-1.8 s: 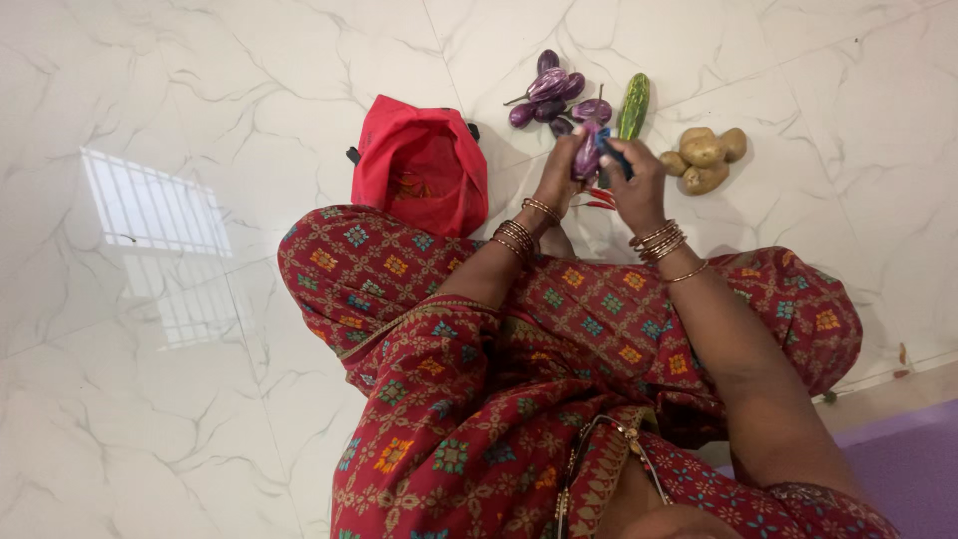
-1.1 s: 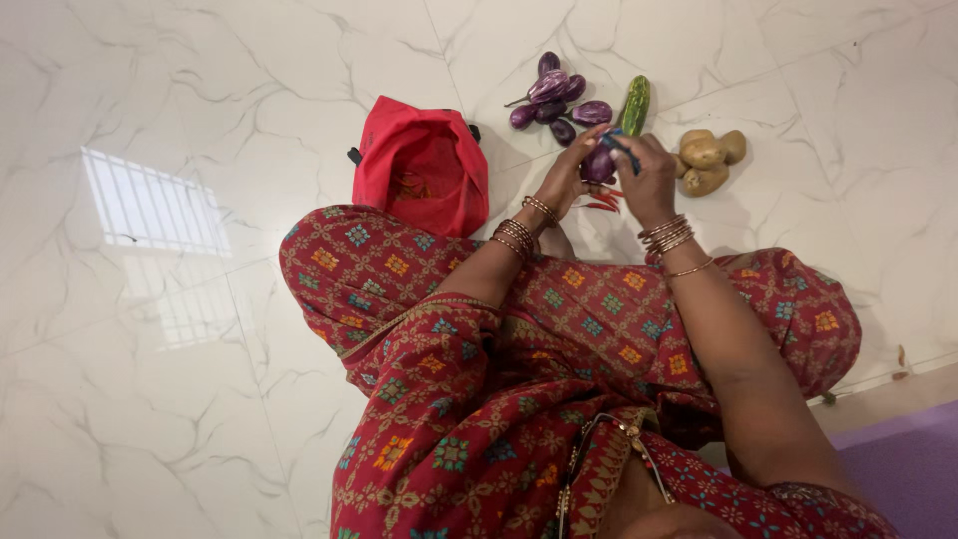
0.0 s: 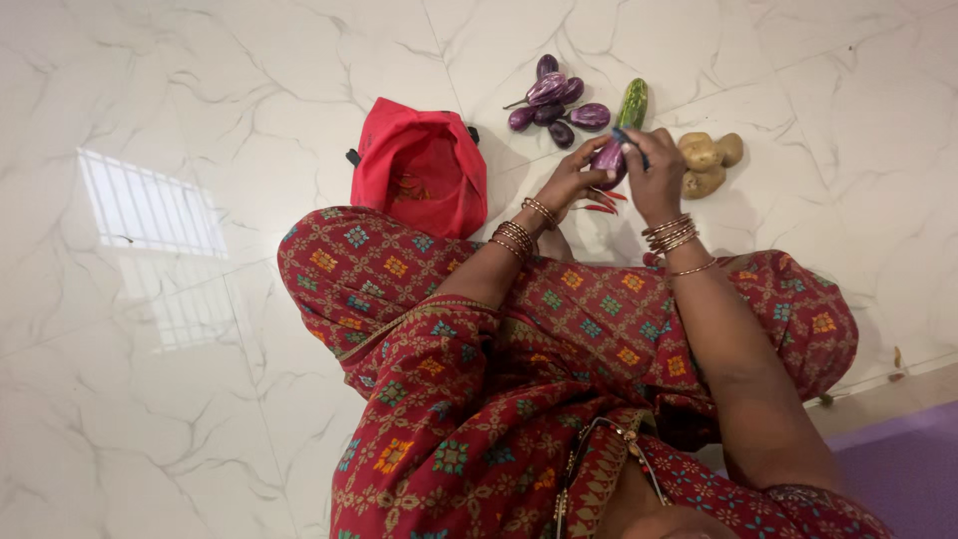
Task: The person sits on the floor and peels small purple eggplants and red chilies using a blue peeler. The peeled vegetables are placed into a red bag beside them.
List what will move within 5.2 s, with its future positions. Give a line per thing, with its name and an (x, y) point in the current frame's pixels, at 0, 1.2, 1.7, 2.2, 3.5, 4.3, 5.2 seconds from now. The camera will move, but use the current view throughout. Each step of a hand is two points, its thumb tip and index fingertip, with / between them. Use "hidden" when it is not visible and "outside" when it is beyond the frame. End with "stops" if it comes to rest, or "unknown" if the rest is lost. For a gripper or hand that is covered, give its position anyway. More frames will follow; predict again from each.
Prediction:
striped purple eggplant: (608, 162) (601, 154) (621, 156) (590, 138) (611, 155) (591, 147) (607, 154)
left hand: (609, 175)/(611, 134) (610, 164)/(607, 131) (614, 177)/(613, 131) (601, 155)/(586, 126) (611, 169)/(611, 128) (604, 158)/(596, 126) (609, 173)/(609, 130)
right hand: (629, 147)/(625, 130) (624, 152)/(614, 132) (642, 140)/(636, 124) (619, 158)/(610, 133) (635, 138)/(631, 127) (615, 162)/(607, 136) (634, 143)/(624, 127)

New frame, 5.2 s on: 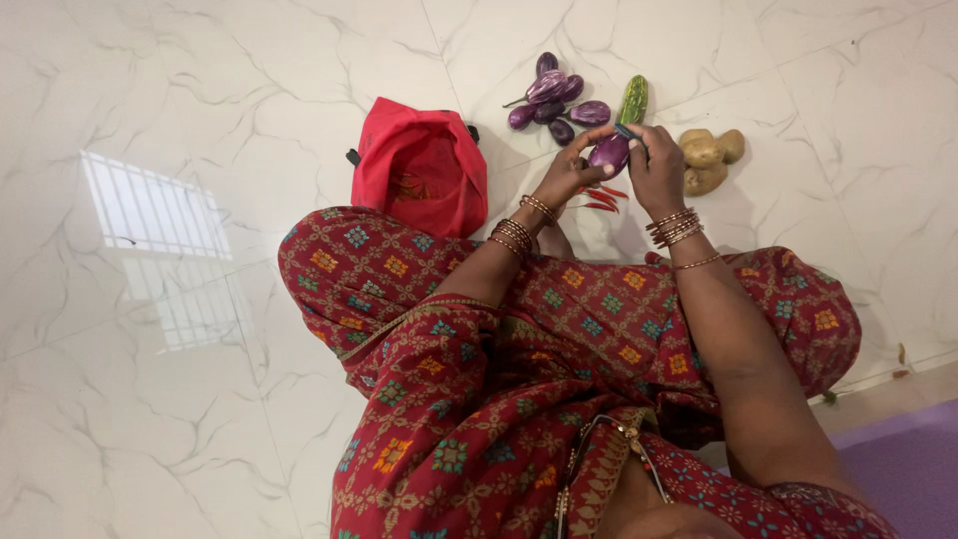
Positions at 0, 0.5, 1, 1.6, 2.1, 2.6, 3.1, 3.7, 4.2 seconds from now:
blue peeler: (627, 136) (615, 139) (609, 148) (619, 144) (633, 144) (615, 144) (611, 145) (631, 140) (608, 143)
right hand: (637, 143)/(627, 127) (619, 154)/(613, 134) (612, 165)/(599, 148) (623, 148)/(617, 135) (636, 141)/(627, 134) (620, 158)/(613, 140) (616, 154)/(608, 139) (633, 140)/(629, 126) (612, 162)/(600, 144)

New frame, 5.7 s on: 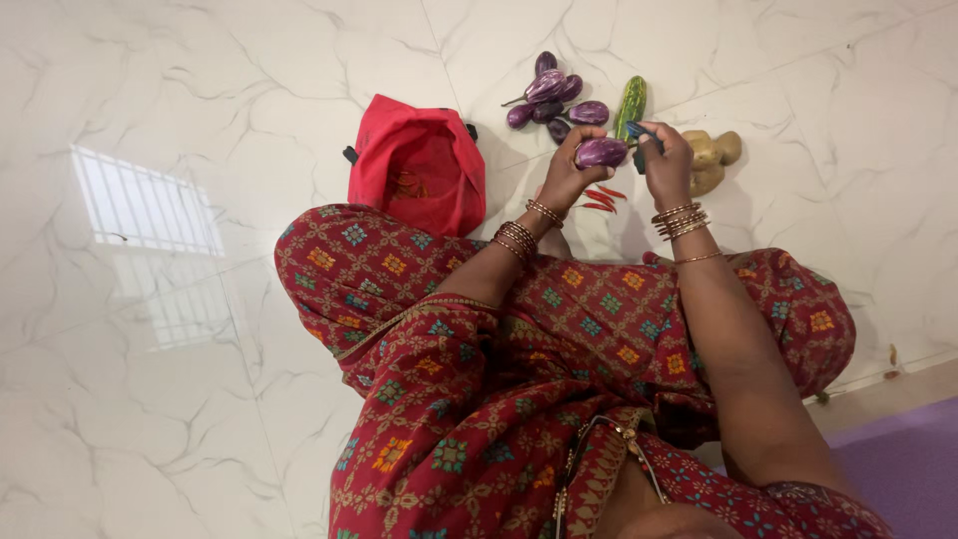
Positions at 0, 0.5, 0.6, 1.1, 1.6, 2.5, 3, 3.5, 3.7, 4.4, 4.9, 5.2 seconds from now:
striped purple eggplant: (600, 153) (599, 152) (600, 150) (598, 151) (602, 156) (604, 157) (606, 160) (604, 174) stops
blue peeler: (639, 141) (639, 140) (640, 139) (631, 140) (630, 145) (626, 151) (627, 148) (629, 144) (617, 145) (617, 150) (606, 152) (617, 151)
left hand: (611, 174)/(603, 135) (608, 176)/(602, 134) (609, 174)/(602, 133) (608, 173)/(600, 133) (610, 179)/(604, 137) (610, 179)/(605, 139) (614, 183)/(606, 142) (620, 201)/(605, 168) (619, 195)/(601, 174) (612, 192)/(601, 168) (603, 187)/(590, 162) (609, 197)/(599, 168)
right hand: (641, 137)/(636, 127) (641, 137)/(637, 126) (642, 137)/(636, 129) (636, 142)/(635, 126) (638, 145)/(631, 133) (629, 148)/(625, 141) (635, 151)/(625, 140) (640, 148)/(627, 138) (623, 152)/(611, 145) (625, 149)/(610, 142) (610, 168)/(600, 152) (627, 158)/(612, 145)

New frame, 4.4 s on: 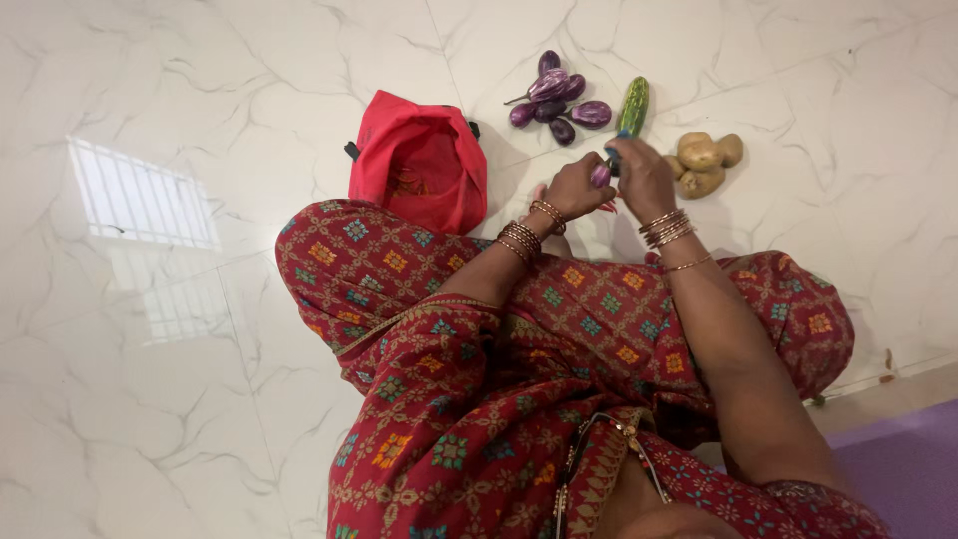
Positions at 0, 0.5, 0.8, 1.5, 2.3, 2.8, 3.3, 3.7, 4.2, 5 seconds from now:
right hand: (624, 150)/(610, 144) (610, 169)/(600, 154) (627, 159)/(611, 146) (628, 153)/(612, 141) (632, 154)/(614, 141) (628, 156)/(612, 140) (620, 163)/(603, 152) (625, 159)/(610, 147) stops

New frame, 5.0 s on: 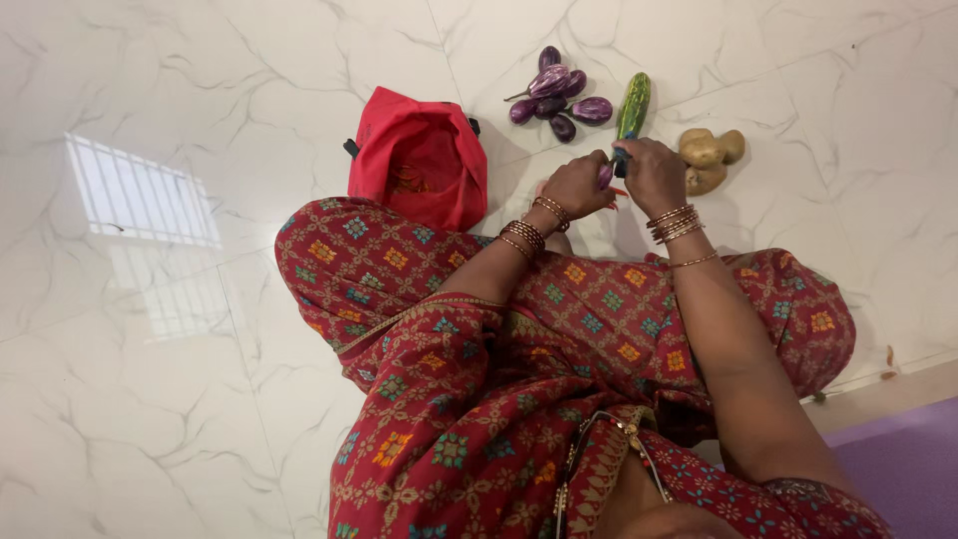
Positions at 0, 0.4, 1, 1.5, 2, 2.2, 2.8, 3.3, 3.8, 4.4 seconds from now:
striped purple eggplant: (605, 175) (602, 175) (603, 175) (602, 176) (603, 176) (594, 165) (580, 160) (580, 175) (520, 114) (569, 89)
blue peeler: (623, 154) (614, 156) (614, 156) (621, 155) (622, 157) (633, 142) (581, 168) (600, 161) (608, 175) (611, 180)
left hand: (609, 196)/(601, 173) (610, 195)/(601, 166) (609, 195)/(603, 168) (609, 195)/(603, 171) (608, 198)/(600, 170) (606, 179)/(588, 156) (572, 133)/(577, 140) (576, 145)/(581, 151) (530, 127)/(507, 107) (565, 117)/(579, 88)
right hand: (634, 156)/(615, 144) (616, 166)/(608, 155) (622, 167)/(609, 157) (627, 157)/(616, 150) (631, 158)/(616, 147) (638, 150)/(639, 114) (590, 184)/(583, 169) (596, 163)/(598, 154) (606, 178)/(607, 167) (613, 180)/(613, 170)

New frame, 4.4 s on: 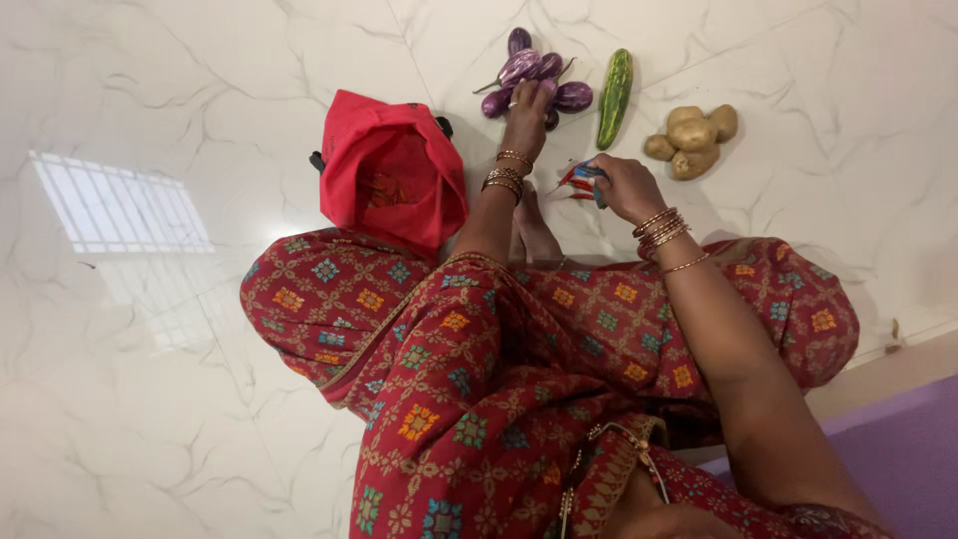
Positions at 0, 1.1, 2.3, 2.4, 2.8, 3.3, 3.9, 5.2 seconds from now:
striped purple eggplant: (539, 93) (520, 117) (517, 134) (515, 142) stops
blue peeler: (591, 178) (590, 178) (587, 180) (587, 179) (574, 174) (575, 178) (569, 181) (568, 163)
left hand: (540, 115)/(551, 85) (525, 134)/(520, 101) (526, 140)/(512, 124) (525, 132)/(512, 119) (399, 179)/(403, 176) (369, 92)/(352, 90) (413, 150)/(403, 151) (413, 154)/(401, 147)
right hand: (593, 178)/(592, 168) (590, 180)/(591, 171) (586, 182)/(586, 172) (587, 182)/(586, 172) (572, 175)/(572, 166) (573, 180)/(573, 171) (574, 180)/(566, 179) (573, 168)/(563, 157)

